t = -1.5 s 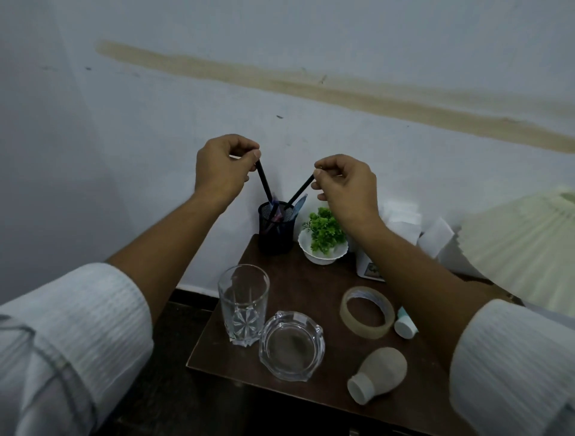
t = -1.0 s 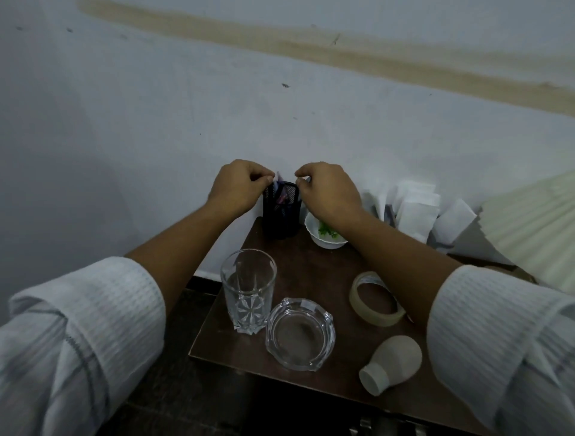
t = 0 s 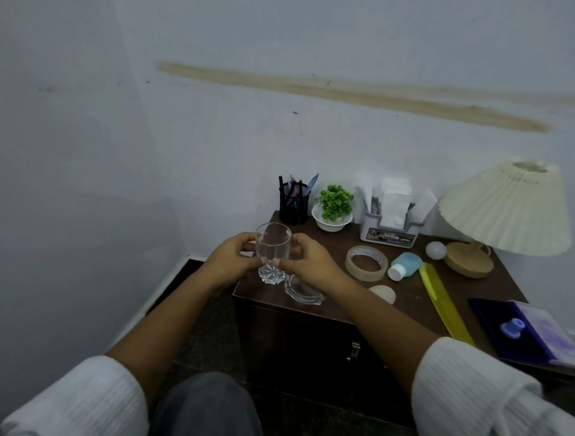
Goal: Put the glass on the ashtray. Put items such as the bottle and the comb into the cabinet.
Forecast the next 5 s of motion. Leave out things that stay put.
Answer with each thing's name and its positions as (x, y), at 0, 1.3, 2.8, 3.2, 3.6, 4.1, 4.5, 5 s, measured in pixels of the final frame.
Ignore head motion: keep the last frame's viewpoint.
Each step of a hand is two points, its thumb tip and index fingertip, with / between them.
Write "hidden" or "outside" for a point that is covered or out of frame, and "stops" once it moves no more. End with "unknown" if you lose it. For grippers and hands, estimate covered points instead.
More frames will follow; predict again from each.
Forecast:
clear drinking glass: (273, 253) (307, 260) (289, 239) stops
clear glass ashtray: (304, 289) (304, 283) (280, 260) stops
beige squeeze bottle: (383, 294) (383, 294) (378, 296) (374, 276) (402, 275) (345, 270) (316, 264) (310, 263)
light blue squeeze bottle: (405, 265) (405, 265) (406, 262) (407, 264) (436, 270) (378, 276) (338, 266) (336, 265)
left hand: (268, 260)/(265, 237) (287, 282)/(291, 274) (381, 310)/(374, 277) (386, 284)/(372, 272) (412, 281)/(400, 267) (352, 273)/(341, 260) (327, 268)/(309, 258) (322, 272)/(303, 260)
right hand: (274, 264)/(282, 244) (318, 289)/(318, 277) (400, 269)/(404, 256) (404, 271)/(420, 266) (435, 284)/(433, 275) (372, 292)/(377, 272) (336, 283)/(342, 269) (331, 282)/(338, 271)

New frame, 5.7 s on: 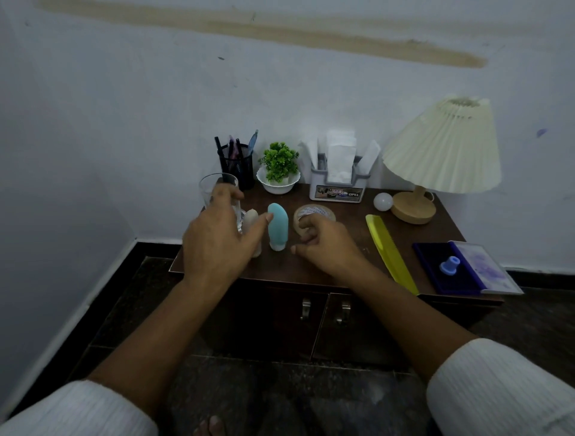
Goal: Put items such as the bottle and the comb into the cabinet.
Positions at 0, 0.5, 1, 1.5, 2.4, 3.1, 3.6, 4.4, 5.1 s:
small blue stamp: (450, 265) (450, 265) (452, 264) (454, 264) (408, 254) (409, 258) stops
ink pad case: (466, 268) (466, 268) (466, 268) (469, 268) (433, 262) (428, 260) (443, 256) stops
small white light bulb: (383, 201) (383, 201) (383, 201) (383, 201) (383, 201) (383, 201) (383, 201) (368, 207) (347, 249)
left hand: (269, 212)/(238, 194) (365, 259)/(363, 248) (372, 268)/(377, 251) (462, 268)/(455, 249) (413, 256)/(407, 253) (414, 258)/(408, 248) (371, 230)/(366, 218) (355, 240)/(355, 232) (341, 276)/(338, 264)
right hand: (293, 249)/(300, 224) (388, 260)/(389, 246) (401, 256)/(392, 244) (521, 272)/(522, 269) (449, 265)/(451, 267) (437, 267)/(444, 256) (386, 222)/(381, 211) (373, 211)/(369, 198) (357, 265)/(351, 249)

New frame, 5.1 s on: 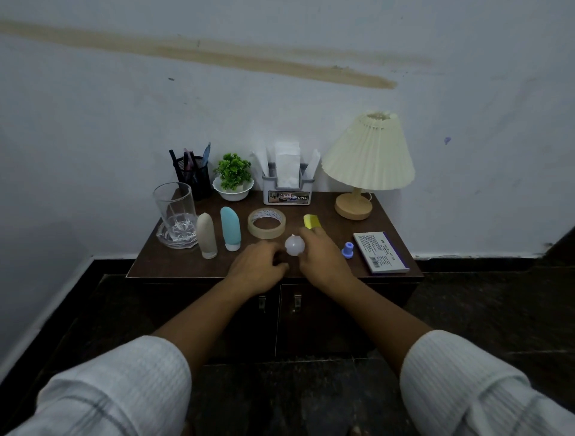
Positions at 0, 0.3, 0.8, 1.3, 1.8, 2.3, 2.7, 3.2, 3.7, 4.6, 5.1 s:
dark brown cabinet door: (234, 328) (234, 328) (234, 328) (234, 328) (185, 313) (201, 316) (198, 362) (162, 404) outside (90, 380) (90, 380)
left hand: (288, 267)/(287, 258) (294, 271)/(293, 251) (283, 279)/(278, 256) (248, 300)/(247, 292) (261, 300)/(262, 300) (258, 307)/(264, 308) (228, 360)/(238, 363) (139, 395)/(164, 385) (20, 422)/(57, 411) (175, 327)/(196, 323) (287, 307)/(290, 288)
right hand: (302, 256)/(296, 243) (302, 265)/(296, 235) (301, 270)/(301, 241) (295, 292)/(291, 271) (272, 312)/(276, 285) (283, 291)/(284, 284) (249, 321)/(243, 326) (204, 383)/(195, 385) outside/(83, 425) (222, 345)/(214, 333) (314, 318)/(318, 296)

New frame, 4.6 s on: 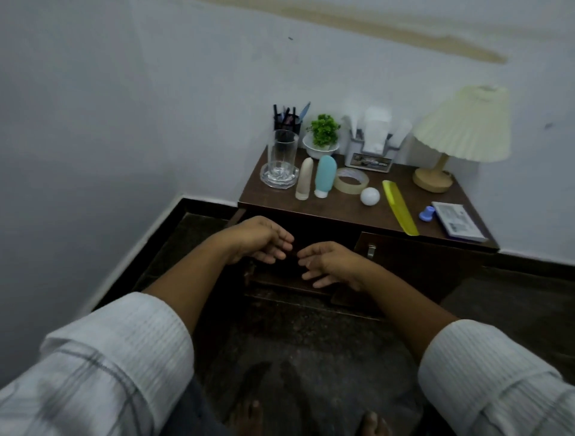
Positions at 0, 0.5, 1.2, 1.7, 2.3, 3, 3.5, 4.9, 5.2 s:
small blue stamp: (427, 214) (427, 214) (427, 214) (427, 214) (427, 214) (427, 214) (425, 213) (411, 271) (395, 265)
ink pad case: (459, 221) (459, 221) (459, 221) (459, 221) (459, 221) (459, 221) (452, 218) (439, 274) (417, 265)
dark brown cabinet door: (418, 274) (412, 271) (433, 307) (463, 335) (514, 361) (508, 334) stops
left hand: (282, 240)/(296, 242) (364, 250)/(365, 237) (369, 276)/(386, 286) (430, 316)/(444, 331) (506, 346)/(522, 344) (472, 302)/(496, 296) (426, 214)/(423, 205) (421, 273)/(419, 267) (401, 265)/(401, 261)
right hand: (312, 264)/(304, 256) (387, 262)/(389, 248) (431, 298)/(417, 293) (485, 328)/(471, 327) (561, 349)/(546, 344) (526, 289)/(516, 277) (448, 226)/(467, 219) (439, 291)/(460, 286) (415, 281)/(434, 270)

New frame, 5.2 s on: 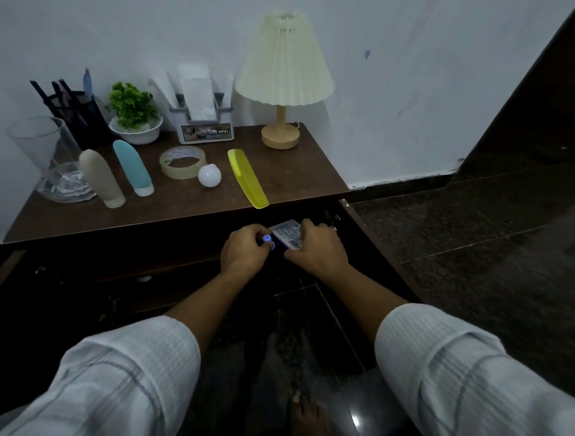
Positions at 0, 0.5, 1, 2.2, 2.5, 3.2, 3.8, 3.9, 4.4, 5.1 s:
yellow comb: (247, 178) (247, 178) (247, 178) (247, 178) (247, 178) (247, 178) (247, 178) (247, 178) (246, 177) (259, 184)
small blue stamp: (268, 241) (270, 237) (269, 237) (278, 231) stops
ink pad case: (288, 234) (290, 229) (291, 228) (302, 224) (302, 223) (303, 222) hidden hidden hidden hidden
small white light bulb: (209, 175) (209, 175) (209, 175) (209, 175) (209, 175) (209, 175) (209, 175) (209, 175) (203, 163) (236, 196)
left hand: (270, 240)/(270, 235) (271, 237)/(271, 230) (270, 236)/(269, 228) (280, 231)/(277, 227) (283, 230)/(278, 225) (278, 240)/(270, 229) (245, 221)/(240, 215) (235, 211)/(231, 201) (222, 183)/(212, 158) (240, 205)/(238, 186)
right hand: (285, 254)/(304, 233) (284, 246)/(302, 230) (288, 266)/(292, 244) (301, 263)/(302, 233) (303, 262)/(306, 232) (298, 267)/(304, 239) (257, 215)/(263, 219) (250, 207)/(255, 203) (256, 212)/(251, 196) (262, 208)/(268, 198)

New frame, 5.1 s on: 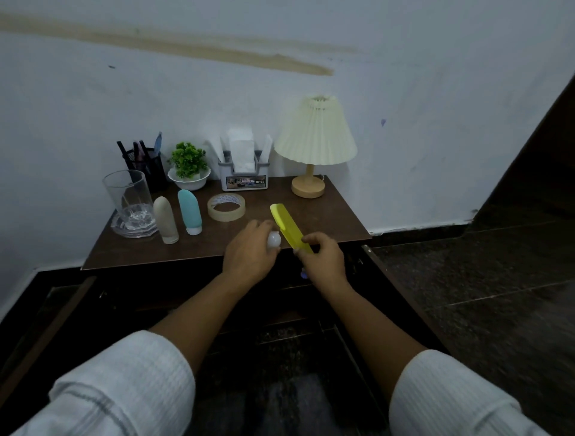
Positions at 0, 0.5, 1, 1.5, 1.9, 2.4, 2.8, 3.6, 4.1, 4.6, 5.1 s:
yellow comb: (291, 229) (307, 271) (299, 302) (291, 279) (291, 278) (289, 274) (287, 271) (291, 271) (293, 268) (291, 269) hidden
small white light bulb: (273, 239) (283, 280) (270, 303) (261, 283) (268, 281) (270, 281) (273, 279) (275, 276) (277, 272) (275, 273) hidden
left hand: (277, 247)/(276, 231) (286, 297)/(289, 276) (276, 310)/(274, 301) (267, 291)/(263, 277) (273, 290)/(271, 271) (272, 287)/(271, 273) (274, 285)/(274, 272) (276, 282)/(272, 269) (279, 278)/(274, 266) (274, 297)/(265, 278) (230, 259)/(225, 254)
right hand: (296, 250)/(301, 242) (328, 314)/(320, 309) (323, 327)/(316, 327) (299, 304)/(297, 299) (300, 300)/(301, 291) (301, 316)/(296, 296) (301, 308)/(295, 290) (297, 318)/(295, 287) (288, 314)/(292, 281) (292, 306)/(288, 290) (250, 255)/(247, 247)

